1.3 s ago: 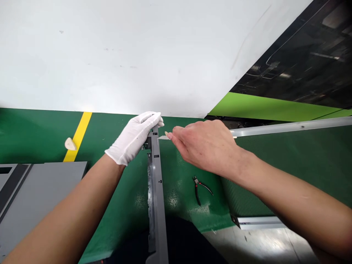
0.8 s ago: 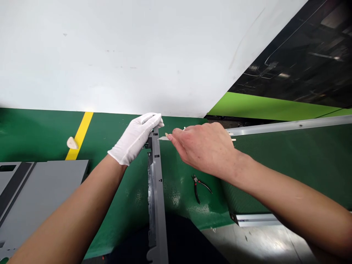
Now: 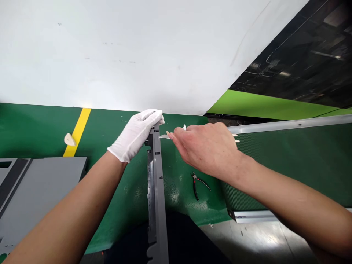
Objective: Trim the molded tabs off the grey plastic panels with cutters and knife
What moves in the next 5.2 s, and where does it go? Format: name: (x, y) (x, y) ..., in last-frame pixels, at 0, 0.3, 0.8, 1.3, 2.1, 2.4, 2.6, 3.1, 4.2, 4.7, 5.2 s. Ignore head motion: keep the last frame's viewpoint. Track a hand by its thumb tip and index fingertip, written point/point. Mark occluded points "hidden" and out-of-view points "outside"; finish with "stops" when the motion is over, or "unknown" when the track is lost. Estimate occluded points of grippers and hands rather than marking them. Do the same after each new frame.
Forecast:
right hand: (171, 136)/(185, 146) (171, 136)/(185, 146) (173, 136)/(187, 145) (173, 136)/(188, 145) (175, 138)/(188, 145) (175, 138)/(188, 145) (174, 138)/(188, 145) (175, 138)/(188, 145) (175, 141)/(188, 146) stops

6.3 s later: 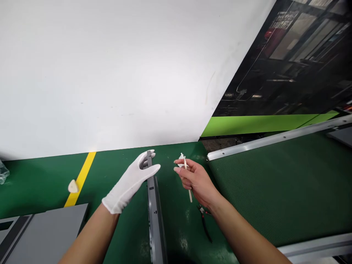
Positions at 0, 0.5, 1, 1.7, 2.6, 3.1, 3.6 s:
grey plastic panel: (156, 224) (158, 229) (159, 229) (156, 232) (157, 230) (157, 232) (160, 244)
slim metal trimming knife: (188, 180) (190, 200) (191, 200) (174, 173) (169, 182) (179, 184) outside
left hand: (161, 162)/(157, 153) (161, 175)/(154, 175) (161, 176)/(155, 177) (151, 171)/(151, 179) (149, 169)/(145, 183) (160, 173)/(153, 176) (161, 177)/(156, 176)
right hand: (176, 168)/(177, 165) (179, 185)/(180, 187) (186, 184)/(181, 190) (175, 175)/(179, 185) (170, 181)/(189, 187) (177, 182)/(183, 196) outside

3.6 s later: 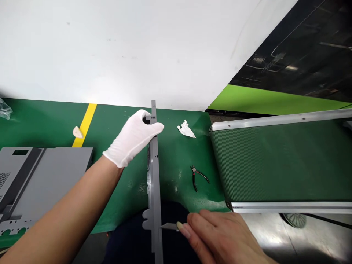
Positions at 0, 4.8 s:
slim metal trimming knife: (176, 227) (204, 185)
left hand: (162, 126)/(156, 126) (141, 153)/(122, 129)
right hand: (185, 229)/(196, 242) (210, 174)/(196, 185)

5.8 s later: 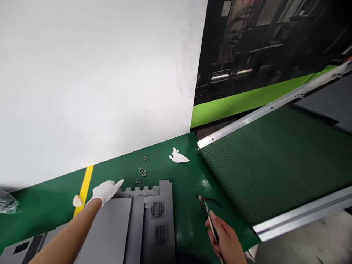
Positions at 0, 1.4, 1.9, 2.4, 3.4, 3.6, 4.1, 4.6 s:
grey plastic panel: (132, 233) (143, 233) (139, 261) (146, 259) (137, 263) stops
slim metal trimming knife: (213, 229) (222, 241) (202, 244) outside outside outside stops
left hand: (128, 178)/(122, 187) (159, 171)/(146, 177) (122, 163)/(114, 174) (127, 165)/(124, 171) (126, 172)/(119, 172) stops
right hand: (210, 211)/(207, 227) (222, 227)/(216, 244) (198, 226)/(193, 242) outside outside outside outside outside

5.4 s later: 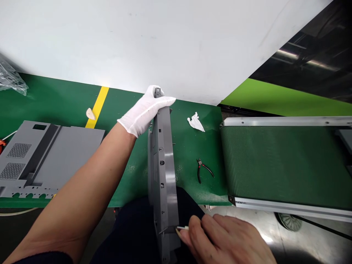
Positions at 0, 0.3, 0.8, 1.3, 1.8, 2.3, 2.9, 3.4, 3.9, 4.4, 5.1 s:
grey plastic panel: (164, 177) (164, 178) (165, 177) (164, 178) (162, 178) (161, 178) (158, 171) stops
slim metal trimming knife: (177, 228) (177, 229) (177, 230) (177, 238) (193, 210) (186, 207) (175, 136) (162, 102) (162, 104) stops
left hand: (177, 101)/(166, 98) (177, 101)/(167, 97) (176, 101)/(167, 97) (177, 101)/(167, 99) (174, 99)/(163, 98) (173, 100)/(162, 97) (163, 89)/(158, 99) (155, 83)/(158, 99) (156, 83)/(158, 98) (157, 85)/(157, 99) (157, 86)/(157, 98)
right hand: (184, 232)/(192, 225) (186, 234)/(192, 225) (185, 233)/(192, 226) (184, 238)/(194, 234) (180, 227)/(191, 229) (165, 239)/(180, 219) (178, 134)/(187, 152) (165, 100)/(178, 116) (166, 101)/(178, 114) (167, 102)/(180, 114) (166, 104)/(180, 116)

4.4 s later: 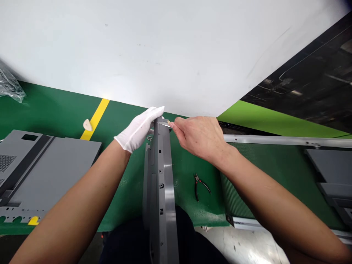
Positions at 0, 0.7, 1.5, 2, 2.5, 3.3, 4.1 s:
grey plastic panel: (162, 190) (163, 190) (162, 190) (163, 191) (162, 188) (159, 183) (164, 179)
slim metal trimming knife: (168, 125) (169, 126) (169, 129) (169, 129) (195, 125) (192, 164) (200, 175)
right hand: (173, 124)/(183, 134) (172, 126)/(183, 135) (172, 128)/(183, 137) (171, 133)/(182, 142) (202, 111)/(190, 133) (183, 158)/(186, 167) (189, 164)/(186, 155)

